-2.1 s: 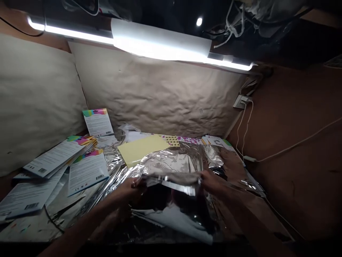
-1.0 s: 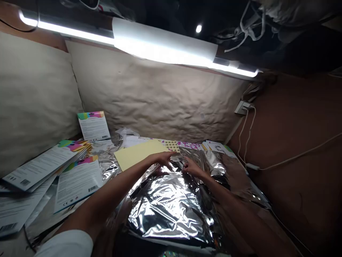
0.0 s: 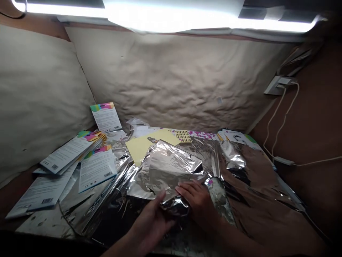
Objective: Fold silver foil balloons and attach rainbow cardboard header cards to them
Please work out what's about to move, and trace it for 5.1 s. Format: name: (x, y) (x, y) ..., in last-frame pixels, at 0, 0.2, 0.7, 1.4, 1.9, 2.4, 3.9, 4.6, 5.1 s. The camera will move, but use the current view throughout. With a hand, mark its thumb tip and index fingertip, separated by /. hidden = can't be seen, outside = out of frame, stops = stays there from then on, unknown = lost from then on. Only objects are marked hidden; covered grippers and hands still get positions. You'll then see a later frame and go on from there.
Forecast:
silver foil balloon: (167, 173) (173, 181) (177, 173) (176, 182) (175, 178) (177, 180) (170, 188) (177, 213) (166, 191)
left hand: (168, 202)/(178, 204) (149, 247)/(163, 227) (160, 178)/(158, 184) (158, 187)/(161, 174) (158, 189)/(161, 183) (158, 176)/(158, 176) (167, 202)/(163, 177) (172, 198)/(175, 176) (156, 180)/(154, 173)
right hand: (183, 195)/(175, 188) (197, 197)/(189, 194) (199, 187)/(198, 185) (197, 210)/(188, 192) (197, 179)/(192, 184) (204, 187)/(196, 179) (178, 199)/(176, 178) outside/(190, 220) (186, 202)/(175, 195)

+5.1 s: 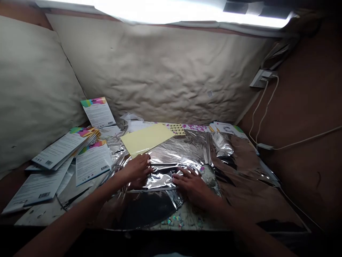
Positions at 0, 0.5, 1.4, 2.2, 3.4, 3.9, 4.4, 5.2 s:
silver foil balloon: (162, 178) (169, 180) (174, 199) (177, 183) (186, 174) (187, 174) (193, 174) (189, 174)
left hand: (152, 170)/(150, 164) (158, 181)/(166, 169) (153, 214)/(172, 202) (167, 194)/(174, 178) (181, 175)/(178, 173) (180, 174)/(179, 173) (194, 181)/(191, 163) (188, 182)/(187, 163)
right hand: (180, 186)/(170, 181) (185, 166)/(180, 156) (194, 226)/(179, 213) (186, 191)/(188, 174) (191, 175)/(191, 177) (193, 173)/(200, 165) (199, 174)/(203, 161) (214, 170)/(211, 165)

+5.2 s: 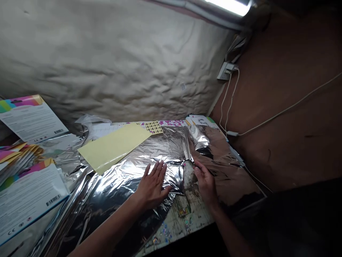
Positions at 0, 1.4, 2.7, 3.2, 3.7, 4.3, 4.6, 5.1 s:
silver foil balloon: (171, 176) (152, 156) (151, 170) (153, 172) (152, 181) stops
white cardboard sleeve with rainbow header: (202, 121) (202, 121) (202, 121) (203, 117) (149, 138) (128, 152) (131, 151) (117, 169)
left hand: (171, 186)/(168, 165) (149, 153)/(151, 154) (145, 163)/(139, 148) (147, 158)/(146, 147) (151, 151)/(140, 137) (131, 153)/(134, 146) (133, 155)/(134, 145) (144, 175)/(141, 144)
right hand: (195, 167)/(191, 161) (160, 150)/(157, 149) (184, 122)/(185, 119) (189, 108)/(192, 106) (155, 102)/(153, 104) (165, 158)/(164, 151) (153, 162)/(152, 155) (143, 168)/(137, 163)

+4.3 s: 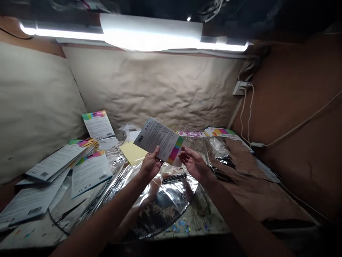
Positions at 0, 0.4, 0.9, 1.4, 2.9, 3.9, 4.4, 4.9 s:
silver foil balloon: (174, 175) (174, 175) (174, 175) (174, 175) (173, 146) (180, 156) (178, 159) hidden
white cardboard sleeve with rainbow header: (159, 141) (162, 139) (153, 149) (148, 160) (149, 160) (155, 160) (155, 161) (165, 155)
left hand: (159, 147)/(161, 143) (161, 146)/(161, 142) (167, 168)/(168, 139) (163, 169)/(157, 144) (171, 169)/(158, 144) (172, 173)/(170, 148) (171, 174)/(171, 150) (161, 150)/(145, 139)
right hand: (185, 150)/(184, 147) (177, 150)/(175, 148) (169, 151)/(164, 151) unknown

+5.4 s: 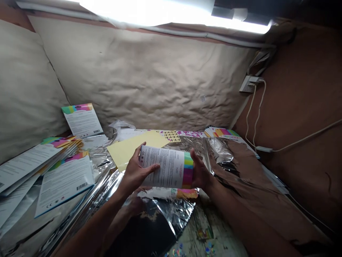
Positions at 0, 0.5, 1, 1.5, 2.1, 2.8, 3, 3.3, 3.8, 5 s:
white cardboard sleeve with rainbow header: (166, 168) (161, 156) (163, 199) (165, 221) (167, 226) (166, 226) (168, 226) (169, 228) (167, 228) (168, 230)
left hand: (160, 163)/(146, 143) (155, 157)/(151, 154) (164, 173)/(166, 168) (154, 178)/(156, 174) (160, 182)/(159, 188) (161, 188)/(160, 157) (168, 205)/(171, 168) (169, 206)/(175, 186) (173, 215)/(176, 188) (173, 217)/(175, 194)
right hand: (190, 149)/(173, 158) (184, 148)/(185, 140) (172, 170)/(167, 167) (172, 177)/(174, 177) (168, 193)/(166, 187) (169, 206)/(166, 175) (172, 185)/(168, 173) (176, 191)/(166, 179) (176, 191)/(164, 173) (184, 174)/(183, 172)

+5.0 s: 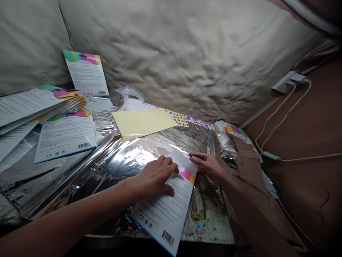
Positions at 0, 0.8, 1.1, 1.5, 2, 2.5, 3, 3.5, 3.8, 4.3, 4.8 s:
white cardboard sleeve with rainbow header: (166, 203) (164, 207) (163, 209) (160, 208) (157, 206) (159, 185) (152, 182) (156, 175) (157, 174) (156, 178) (156, 183)
left hand: (173, 194)/(177, 174) (175, 180)/(169, 164) (168, 167)/(168, 161) (168, 168)/(170, 154) (172, 166)/(171, 150) (175, 149)/(171, 154) (168, 146)/(165, 146) (167, 140)/(162, 141) (168, 139)/(165, 139) (167, 140)/(169, 142) (170, 147)/(169, 143)
right hand: (190, 159)/(187, 157) (180, 185)/(175, 172) (178, 185)/(174, 173) (178, 181)/(178, 170) (184, 193)/(185, 178) (178, 150)/(178, 159) (166, 147)/(165, 146) (172, 137)/(169, 139) (183, 128)/(182, 126) (172, 139)/(166, 137) (176, 146)/(170, 138)

